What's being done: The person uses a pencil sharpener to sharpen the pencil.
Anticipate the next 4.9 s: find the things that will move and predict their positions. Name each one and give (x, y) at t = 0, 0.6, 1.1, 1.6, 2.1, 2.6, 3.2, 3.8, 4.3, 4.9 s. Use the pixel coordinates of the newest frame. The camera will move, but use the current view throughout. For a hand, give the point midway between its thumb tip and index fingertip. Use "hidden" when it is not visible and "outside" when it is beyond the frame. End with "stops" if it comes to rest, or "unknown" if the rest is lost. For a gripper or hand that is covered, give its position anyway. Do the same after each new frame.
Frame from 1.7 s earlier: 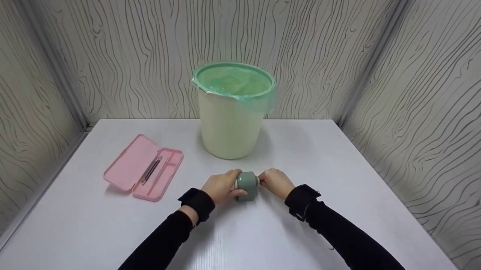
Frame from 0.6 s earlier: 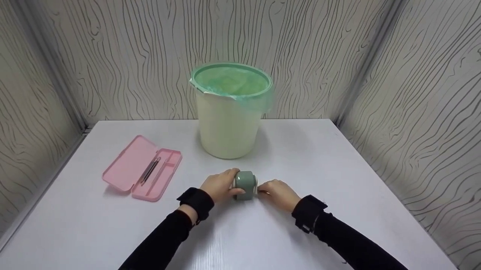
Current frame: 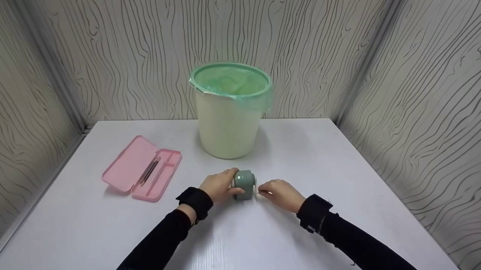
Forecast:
right hand: (266, 200) (265, 199) (265, 200) (264, 201) (264, 201) (264, 200) (263, 183) (263, 178) stops

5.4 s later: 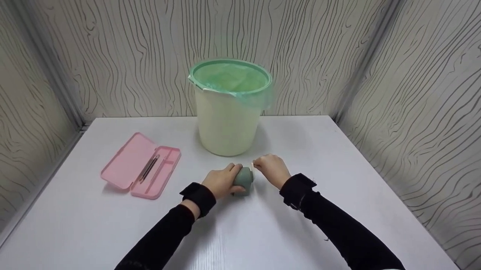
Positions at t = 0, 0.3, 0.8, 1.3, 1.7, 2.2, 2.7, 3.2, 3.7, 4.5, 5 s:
right hand: (261, 174) (260, 175) (259, 180) (260, 187) (260, 192) (261, 196) (263, 197) (265, 197) (266, 189) (264, 178) (264, 176)

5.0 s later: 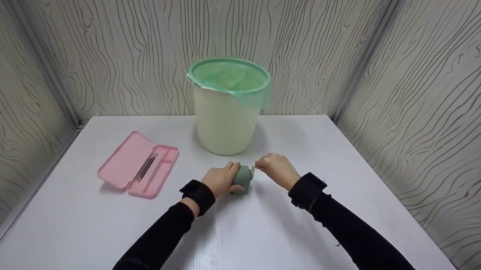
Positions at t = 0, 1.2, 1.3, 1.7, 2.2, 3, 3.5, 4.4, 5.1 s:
right hand: (263, 175) (260, 174) (260, 175) (259, 179) (260, 188) (261, 196) (263, 197) (265, 184) (263, 174)

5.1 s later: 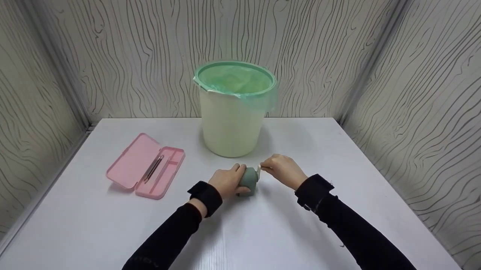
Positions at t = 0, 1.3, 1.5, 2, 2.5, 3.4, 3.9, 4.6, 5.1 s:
right hand: (268, 177) (263, 179) (266, 184) (265, 192) (268, 197) (270, 197) (271, 193) (271, 182) (268, 174)

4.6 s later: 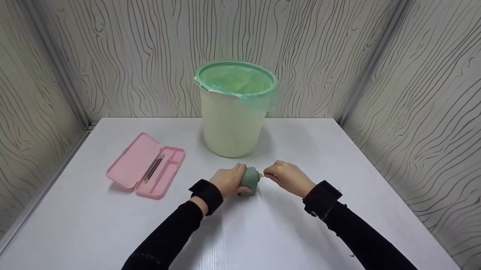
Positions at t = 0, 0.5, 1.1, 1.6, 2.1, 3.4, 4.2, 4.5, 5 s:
right hand: (271, 182) (269, 174) (266, 176) (265, 183) (266, 194) (273, 192) (273, 184) (272, 179) (267, 172)

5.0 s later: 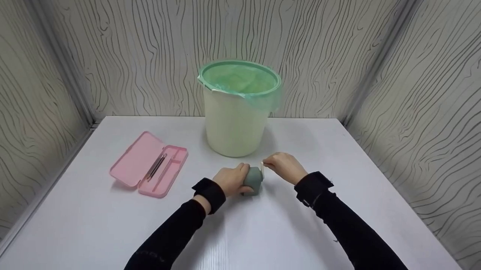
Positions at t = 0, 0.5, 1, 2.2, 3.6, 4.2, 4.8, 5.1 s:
right hand: (270, 172) (269, 175) (269, 182) (273, 197) (273, 176) (272, 174) (269, 175) (270, 183)

